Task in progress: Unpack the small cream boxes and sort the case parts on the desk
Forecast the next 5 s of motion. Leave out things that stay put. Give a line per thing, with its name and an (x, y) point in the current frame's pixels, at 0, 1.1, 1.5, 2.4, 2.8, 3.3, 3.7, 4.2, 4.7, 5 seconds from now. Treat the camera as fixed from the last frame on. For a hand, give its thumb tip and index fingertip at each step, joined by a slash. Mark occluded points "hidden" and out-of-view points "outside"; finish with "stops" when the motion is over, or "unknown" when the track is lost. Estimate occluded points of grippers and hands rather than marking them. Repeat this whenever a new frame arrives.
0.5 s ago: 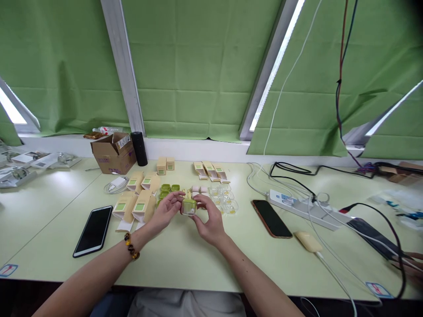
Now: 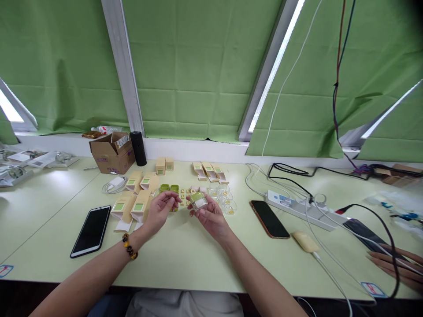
clear plastic case cover: (200, 203) (182, 202) (184, 207) (175, 200) (172, 197) (173, 194) (182, 194) (201, 216) (223, 223) (221, 227)
green case base: (197, 198) (184, 201) (187, 206) (196, 206) (190, 213) (195, 210) (199, 209) (234, 184) (217, 183) (207, 184)
white rounded case insert: (201, 203) hidden hidden (192, 210) (188, 217) (192, 214) (196, 214) (230, 184) (212, 185) (203, 186)
left hand: (175, 198)/(177, 197) (182, 207)/(178, 196) (185, 212)/(182, 200) (176, 205)/(175, 190) (176, 204)/(168, 192) (174, 197)/(172, 197) (178, 189)/(180, 195) (213, 221)/(207, 221) (226, 231)/(220, 223) (199, 201)/(194, 187)
right hand: (200, 209)/(195, 194) (191, 209)/(191, 200) (195, 203)/(195, 207) (200, 198)/(203, 205) (193, 203)/(196, 210) (198, 201)/(202, 207) (202, 201)/(205, 205) (236, 183)/(238, 183) (220, 177)/(223, 183) (208, 180)/(211, 184)

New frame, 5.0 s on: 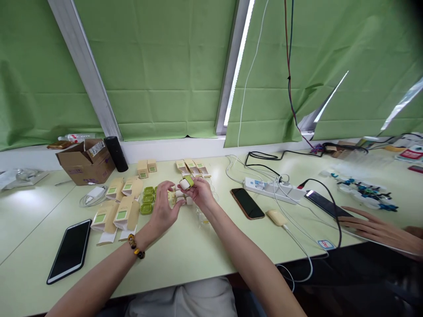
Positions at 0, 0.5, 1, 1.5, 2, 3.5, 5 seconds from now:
clear plastic case cover: (204, 219) (207, 217) (210, 215) (215, 209) stops
green case base: (188, 181) (153, 186) (148, 191) (149, 191) (155, 195) (166, 194) (165, 200)
white rounded case insert: (184, 184) (150, 186) (146, 189) (147, 189) (155, 192) (167, 200) (168, 200)
left hand: (182, 199)/(176, 186) (159, 190)/(149, 181) (155, 191)/(145, 184) (155, 192)/(146, 185) (161, 197)/(154, 190) (159, 205)/(161, 193) (163, 202)/(167, 193)
right hand: (189, 177)/(192, 181) (184, 204)/(184, 199) (218, 216)/(213, 220) (225, 210)/(221, 210) (176, 197)/(175, 190) (169, 204)/(174, 188) (169, 204)/(164, 194)

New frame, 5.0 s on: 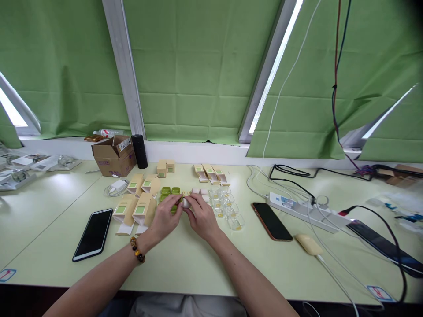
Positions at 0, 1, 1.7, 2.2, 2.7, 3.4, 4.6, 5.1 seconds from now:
green case base: (183, 202) (184, 201) (184, 199) (183, 199) (169, 191) (172, 193) (175, 193) (179, 196)
white rounded case insert: (186, 203) (188, 201) (190, 199) (193, 197) (211, 188) (204, 195) (208, 215) (203, 211)
left hand: (181, 203)/(185, 195) (183, 204)/(184, 193) (185, 205)/(183, 193) (183, 203)/(181, 192) (173, 194)/(170, 186) (174, 196)/(172, 187) (176, 197)/(173, 187) (180, 201)/(179, 189)
right hand: (187, 207)/(183, 196) (188, 204)/(187, 196) (189, 200)/(188, 195) (194, 197)/(193, 192) (215, 187)/(213, 188) (204, 198)/(209, 188) (210, 221)/(207, 209) (207, 204)/(198, 202)

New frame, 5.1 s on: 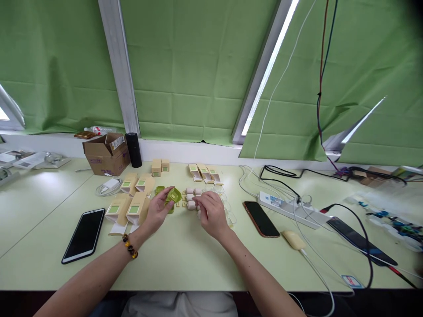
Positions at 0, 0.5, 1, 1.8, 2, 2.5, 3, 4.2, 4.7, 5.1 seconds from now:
green case base: (174, 195) (179, 201) (181, 201) (181, 204) (184, 202) (183, 204) (182, 205) (184, 203) (182, 204) (182, 207)
small yellow case clip: (173, 195) (179, 201) (179, 202) (179, 204) (178, 199) (178, 201) hidden hidden hidden hidden
left hand: (175, 201)/(174, 188) (179, 210)/(177, 195) (179, 206)/(180, 198) (176, 197)/(177, 206) (173, 202)/(174, 193) (176, 205)/(179, 202) (177, 204)/(179, 205) (180, 208)/(180, 193) (182, 210)/(182, 196) (182, 212)/(185, 200)
right hand: (201, 203)/(192, 201) (180, 210)/(182, 197) (184, 208)/(184, 193) (181, 210)/(180, 197) (185, 207)/(185, 196) (185, 205)/(182, 197) (184, 206)/(181, 198) (186, 208)/(185, 196) (186, 210)/(181, 197) (189, 207)/(180, 205)

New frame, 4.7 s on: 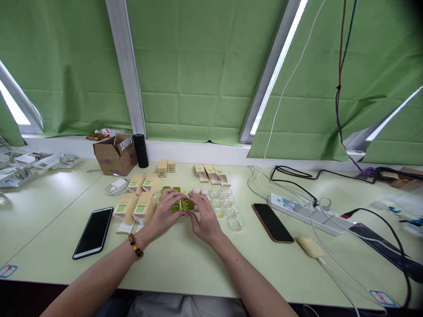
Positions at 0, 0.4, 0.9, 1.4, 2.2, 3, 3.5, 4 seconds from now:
green case base: (188, 204) (187, 208) (188, 209) (187, 205) (176, 194) (176, 195) (174, 192) (174, 199)
left hand: (188, 211)/(188, 196) (188, 212)/(190, 200) (187, 212)/(190, 201) (187, 210)/(188, 198) (176, 199)/(175, 188) (171, 190)/(173, 198) (168, 187)/(171, 197) (178, 199)/(175, 206)
right hand: (192, 211)/(187, 197) (195, 208)/(186, 206) (195, 206)/(189, 208) (195, 207)/(189, 210) (197, 206)/(192, 208) (193, 212)/(192, 215) (193, 208)/(192, 212) (208, 196)/(205, 198)

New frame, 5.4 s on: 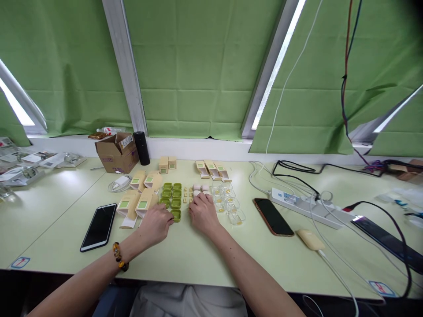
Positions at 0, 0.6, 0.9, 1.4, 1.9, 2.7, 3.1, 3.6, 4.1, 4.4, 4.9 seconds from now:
small cream box with green label: (172, 162) (172, 162) (172, 162) (173, 164) (174, 166) (192, 196) (189, 198) (193, 195) (194, 198) (191, 194) (178, 192)
left hand: (172, 219)/(170, 227) (167, 180)/(169, 179) (168, 165)/(170, 160) (174, 166)/(174, 157) (178, 167)/(177, 160) (187, 182)/(179, 180) (180, 192)/(178, 185) (182, 204)/(185, 195) (184, 204)/(185, 193) (192, 212)/(190, 198) (181, 200)/(177, 186)
right hand: (193, 209)/(192, 212) (192, 208)/(192, 209) (194, 203)/(194, 206) (195, 202)/(195, 207) (195, 202)/(194, 206) (194, 205)/(197, 183) (192, 207)/(194, 187) (194, 205)/(204, 185) (192, 206)/(203, 189) (191, 210)/(182, 208) (194, 209)/(200, 193)

